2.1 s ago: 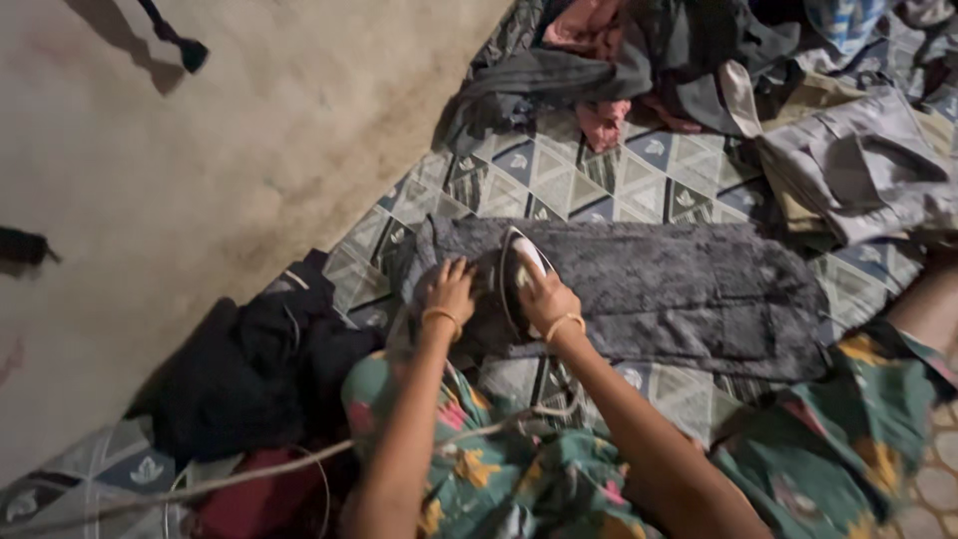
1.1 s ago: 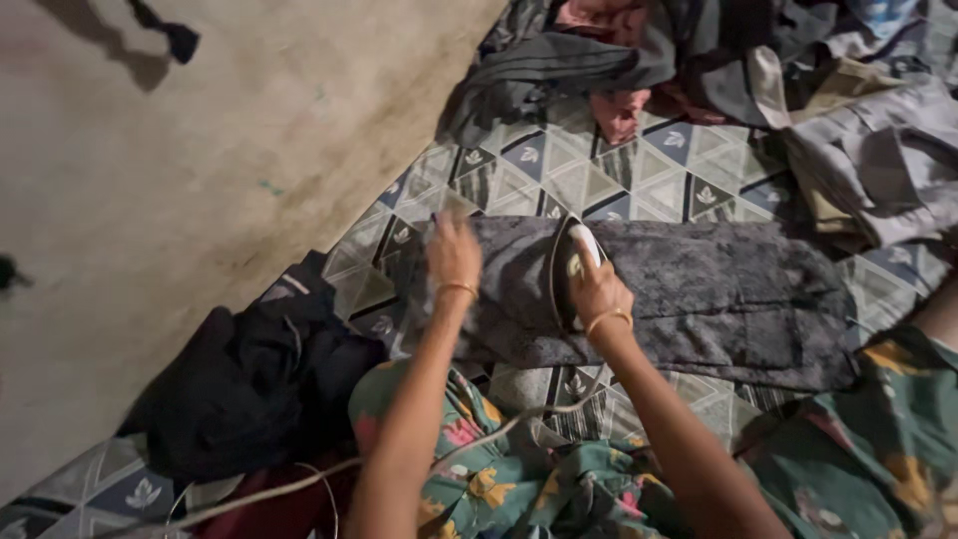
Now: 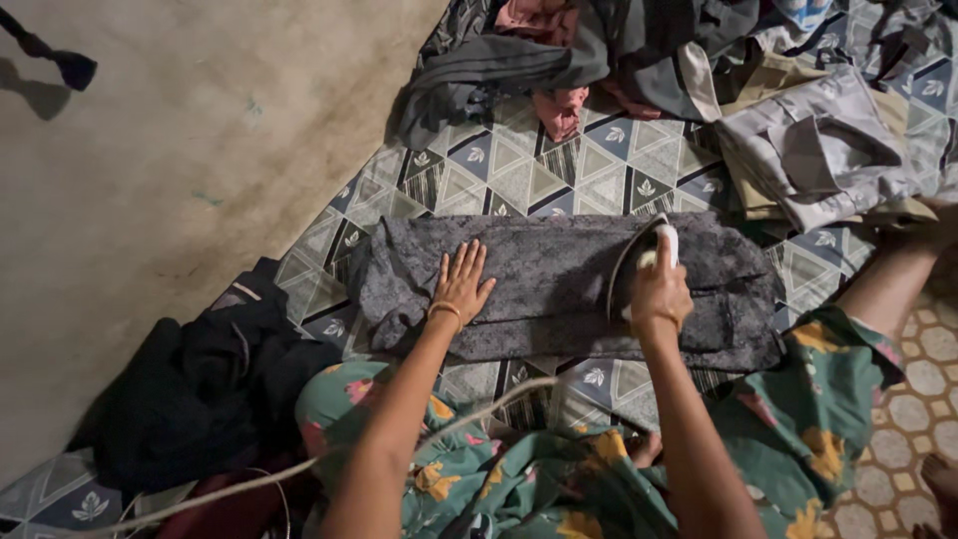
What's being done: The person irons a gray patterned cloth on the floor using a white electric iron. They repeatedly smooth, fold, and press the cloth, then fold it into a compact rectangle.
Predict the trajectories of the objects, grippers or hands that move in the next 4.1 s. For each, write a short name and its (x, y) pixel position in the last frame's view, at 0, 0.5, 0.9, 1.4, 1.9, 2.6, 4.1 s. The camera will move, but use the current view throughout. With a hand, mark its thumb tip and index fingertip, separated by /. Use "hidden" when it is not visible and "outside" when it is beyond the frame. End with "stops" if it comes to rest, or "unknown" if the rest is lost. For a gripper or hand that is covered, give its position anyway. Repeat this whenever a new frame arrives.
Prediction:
white electric iron: (647, 269) (662, 317) (568, 294) (248, 293) (242, 295) (248, 299) (248, 299)
gray patterned cloth: (566, 289) (566, 289) (566, 289) (566, 289) (566, 289) (547, 296) (566, 297)
left hand: (492, 282)/(480, 246) (489, 281)/(476, 245) (562, 317)/(553, 301) (303, 291)/(280, 285) (269, 281)/(259, 284) (413, 318)/(387, 301) (413, 293)/(403, 288)
right hand: (648, 265)/(664, 233) (657, 307)/(679, 278) (555, 341)/(593, 295) (583, 359)/(615, 315) (654, 349)/(678, 319) (694, 314)/(722, 295) (708, 297)/(721, 287)

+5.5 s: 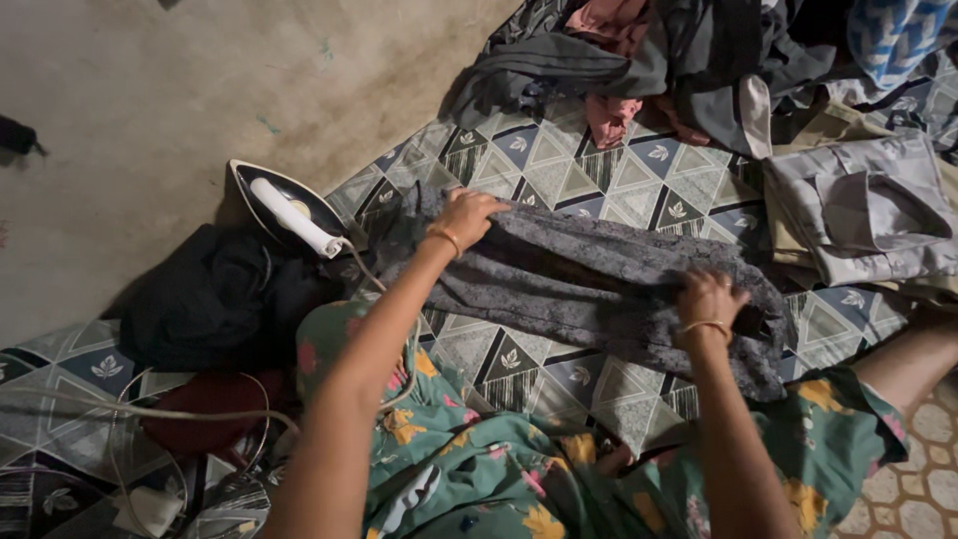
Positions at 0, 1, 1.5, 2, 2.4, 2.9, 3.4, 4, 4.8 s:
gray patterned cloth: (576, 284) (573, 281) (575, 278) (512, 256) (503, 266) (500, 260) (499, 260) (506, 261) (510, 265)
left hand: (487, 221)/(505, 211) (527, 274)/(518, 238) (530, 273)/(519, 238) (499, 228)/(530, 242) (512, 237)/(498, 226) (514, 242)/(498, 242) (502, 230)/(493, 224) (575, 259)/(577, 238) (355, 212)/(306, 209)
right hand: (687, 288)/(681, 270) (713, 292)/(759, 286) (720, 292)/(757, 299) (535, 254)/(556, 226) (564, 272)/(567, 263) (529, 286)/(525, 275) (527, 244)/(530, 238) (624, 253)/(642, 265) (635, 270)/(642, 277)

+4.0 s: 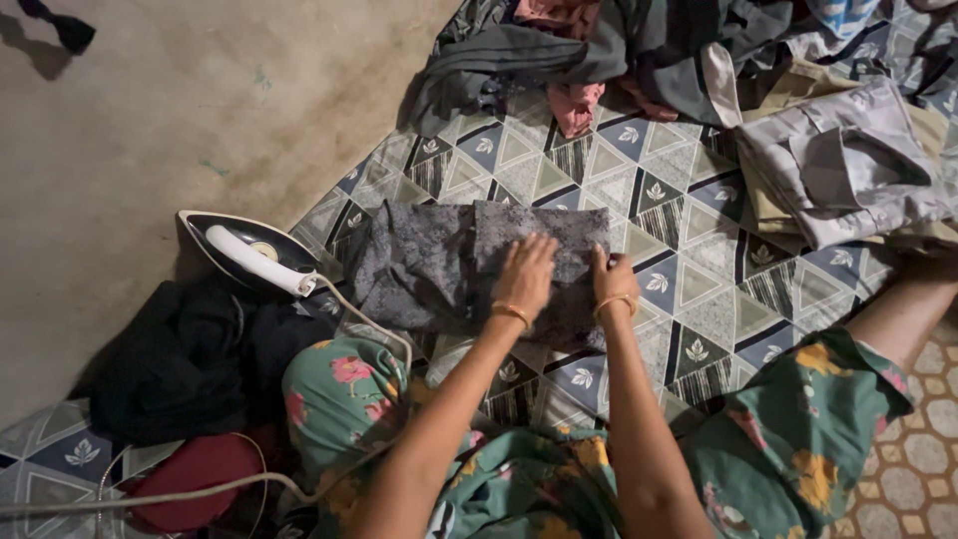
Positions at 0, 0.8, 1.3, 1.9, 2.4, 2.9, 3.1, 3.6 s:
white electric iron: (251, 256) (249, 250) (234, 258) (546, 299) (559, 271) (554, 281) (547, 236) (489, 246)
left hand: (549, 262)/(549, 240) (316, 247)/(263, 252) (323, 263)/(299, 256) (543, 277)/(543, 291) (499, 270)/(493, 240) (499, 271)/(492, 239) (499, 270)/(492, 240) (383, 249)/(373, 239)
right hand: (598, 247)/(619, 256) (612, 264)/(620, 269) (594, 291)/(596, 276) (549, 296)/(562, 286) (563, 271)/(572, 239) (555, 277)/(567, 247) (549, 228)/(557, 201) (499, 227)/(504, 201)

